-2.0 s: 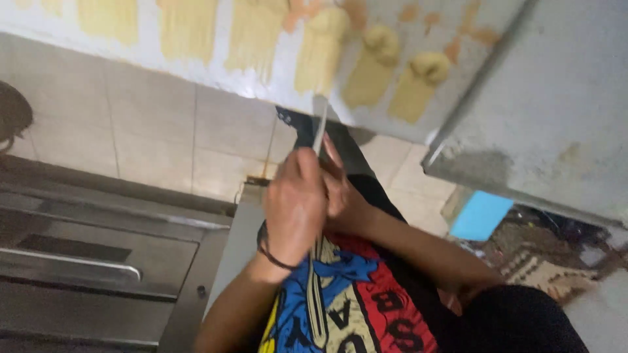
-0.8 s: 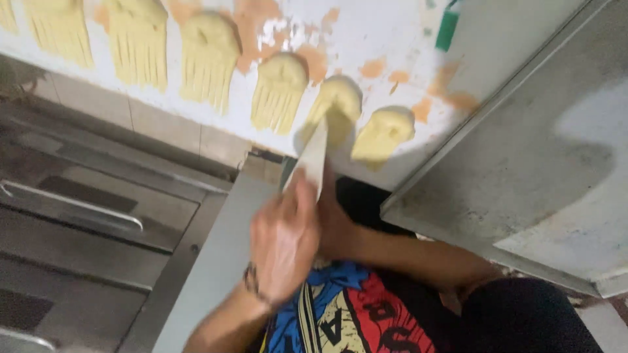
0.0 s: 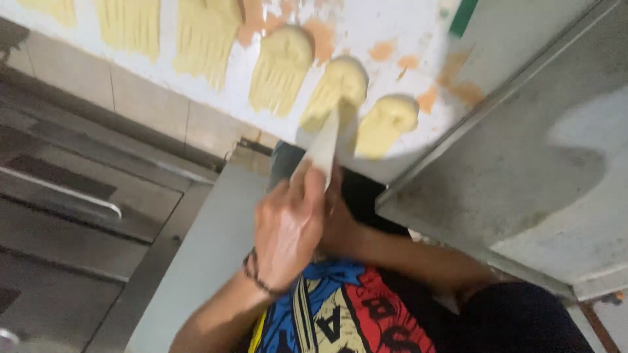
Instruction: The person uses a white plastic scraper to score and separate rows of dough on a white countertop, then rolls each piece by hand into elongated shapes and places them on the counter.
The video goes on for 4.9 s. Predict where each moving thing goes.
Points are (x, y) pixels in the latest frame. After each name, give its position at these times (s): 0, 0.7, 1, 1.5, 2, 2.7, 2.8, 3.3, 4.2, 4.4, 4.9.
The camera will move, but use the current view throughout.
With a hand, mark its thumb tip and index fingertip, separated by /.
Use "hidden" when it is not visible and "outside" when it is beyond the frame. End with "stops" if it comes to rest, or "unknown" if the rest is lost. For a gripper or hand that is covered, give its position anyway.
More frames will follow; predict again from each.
white plastic scraper: (322, 150) (337, 146) (327, 186) (357, 162) (356, 183) (369, 187) (382, 169) (306, 179) outside stops
left hand: (317, 180)/(315, 191) (344, 177)/(336, 189) (322, 222)/(321, 207) (370, 191)/(358, 202) (378, 215)/(359, 222) (373, 218)/(372, 228) (378, 203)/(384, 212) (327, 277)/(321, 245) (381, 148)/(378, 137) (380, 155)/(391, 146) (393, 138)/(400, 145)
right hand: (298, 197)/(294, 181) (289, 248)/(302, 235) (305, 242)/(307, 222) (319, 236)/(328, 224) (329, 244)/(341, 219) (346, 231)/(351, 222) (355, 224)/(365, 212) (400, 250)/(398, 247) (405, 146)/(418, 150) (405, 157)/(413, 161) (415, 137)/(428, 137)

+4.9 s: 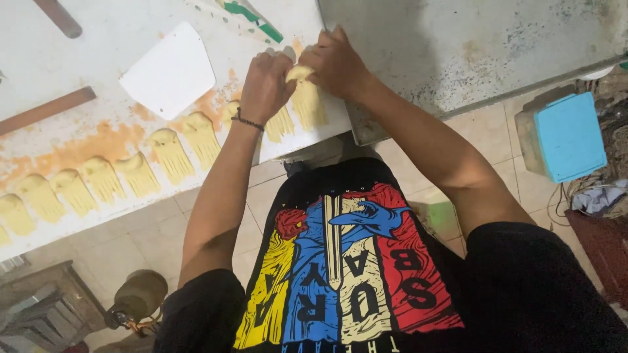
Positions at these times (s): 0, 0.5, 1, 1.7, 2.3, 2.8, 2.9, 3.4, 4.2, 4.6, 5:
yellow dough piece: (305, 88) (307, 100) (305, 114) (306, 125) (293, 130) stops
yellow dough piece: (280, 122) (280, 122) (280, 122) (280, 122) (271, 108) (267, 105) (268, 109) (255, 106) stops
left hand: (290, 78)/(289, 74) (282, 97)/(295, 104) (290, 107)/(293, 111) (301, 132)/(298, 130) (261, 105)/(249, 100) (249, 97)/(248, 99) (251, 108)/(250, 111) (269, 125)/(270, 130) (271, 133)/(271, 135) (272, 156)/(270, 146) (238, 95)/(243, 111)
right hand: (305, 71)/(306, 63) (321, 95)/(317, 98) (313, 102)/(312, 104) (310, 123)/(319, 121) (268, 97)/(271, 93) (266, 87)/(264, 89) (272, 97)/(263, 95) (266, 120)/(273, 125) (265, 123)/(272, 129) (279, 150)/(270, 137) (270, 91)/(269, 88)

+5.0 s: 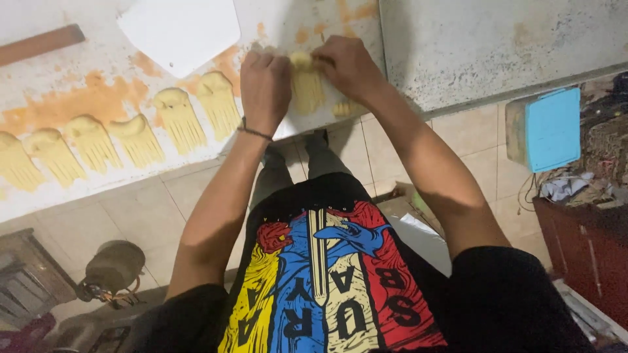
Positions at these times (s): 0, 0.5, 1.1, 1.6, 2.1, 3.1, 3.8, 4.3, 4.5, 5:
yellow dough piece: (305, 76) (305, 92) (312, 109) (334, 80) (337, 79) (342, 76) stops
yellow dough piece: (274, 99) (274, 99) (274, 99) (274, 99) (274, 99) (256, 101) (270, 125) (288, 100) (307, 60) (309, 58)
left hand: (278, 63)/(283, 82) (277, 82)/(291, 97) (305, 110)/(298, 105) (322, 98)/(315, 86) (249, 82)/(242, 89) (238, 100)/(239, 109) (258, 132)/(253, 122) (278, 112)/(268, 91) (282, 64)/(283, 67) (202, 105)/(190, 94)
right hand: (314, 62)/(312, 59) (318, 82)/(327, 86) (315, 113)/(319, 92) (344, 93)/(339, 63) (275, 76)/(272, 58) (277, 86)/(274, 86) (277, 129)/(287, 116) (300, 112)/(295, 75) (317, 74)/(316, 49) (208, 97)/(210, 89)

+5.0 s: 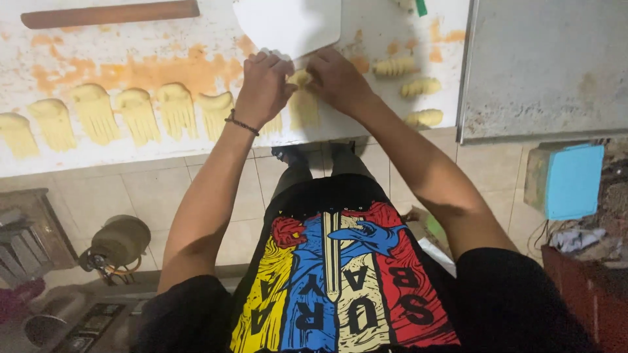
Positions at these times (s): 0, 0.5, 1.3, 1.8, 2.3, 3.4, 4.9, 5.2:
yellow dough piece: (302, 93) (301, 96) (303, 122) (316, 132) (351, 98) (363, 100) stops
yellow dough piece: (272, 124) (272, 124) (272, 124) (272, 124) hidden (255, 102) (260, 134) (264, 133)
left hand: (297, 89)/(292, 77) (281, 89)/(292, 84) (286, 125)/(282, 128) (307, 138)/(304, 127) (288, 85)/(282, 66) (254, 79)/(237, 91) (242, 139)/(240, 142) (254, 144)/(253, 133)
right hand: (309, 83)/(313, 76) (311, 92)/(302, 80) (310, 129)/(313, 131) (322, 139)/(326, 116) (343, 81)/(348, 73) (254, 84)/(257, 83) (270, 141)/(278, 134) (264, 143)/(273, 132)

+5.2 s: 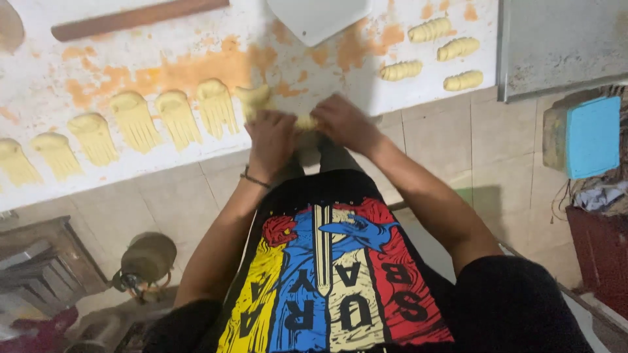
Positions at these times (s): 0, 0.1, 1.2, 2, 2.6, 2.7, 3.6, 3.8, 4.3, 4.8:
yellow dough piece: (305, 123) (310, 133) (339, 106) stops
yellow dough piece: (253, 100) (253, 100) (252, 119) (258, 141) (310, 85) stops
yellow dough piece: (217, 107) (217, 107) (217, 107) (217, 107) (217, 107) (217, 107) (204, 106) (195, 108) (178, 115) (178, 115)
left hand: (296, 136)/(294, 124) (299, 139)/(299, 129) (225, 130)/(235, 133) (239, 150)/(234, 143) (292, 99)/(288, 86) (285, 93)/(282, 75) (175, 96)/(178, 96) (165, 101)/(170, 107) (136, 134)/(135, 125) (136, 142)/(136, 134)
right hand: (309, 132)/(316, 120) (317, 134)/(320, 124) (269, 123)/(270, 124) (253, 152)/(258, 141) (313, 90)/(315, 75) (316, 88)/(315, 68) (202, 86)/(200, 84) (197, 98)/(193, 94) (197, 130)/(200, 135) (195, 168)/(199, 154)

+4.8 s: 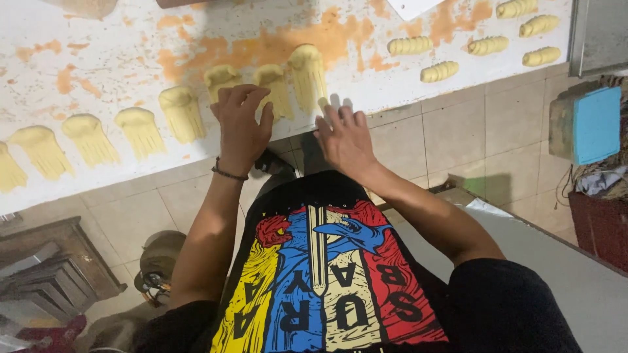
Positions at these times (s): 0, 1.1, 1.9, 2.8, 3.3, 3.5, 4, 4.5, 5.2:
yellow dough piece: (307, 76) (314, 98) (319, 115) (379, 83) stops
yellow dough piece: (274, 88) (274, 88) (274, 88) (274, 90) (264, 89) (267, 93) (268, 102) (270, 121) (284, 127)
left hand: (266, 103)/(269, 94) (302, 95)/(302, 98) (312, 121)/(317, 98) (250, 79)/(246, 96) (260, 65)/(244, 71) (238, 64)/(244, 77) (255, 91)/(256, 97) (266, 130)/(260, 130) (269, 132)/(269, 110)
right hand: (316, 133)/(318, 118) (326, 94)/(325, 91) (334, 120)/(332, 90) (277, 80)/(281, 76) (265, 71)/(268, 63) (276, 68)/(291, 84) (281, 91)/(277, 90) (286, 129)/(289, 127) (297, 133)/(296, 96)

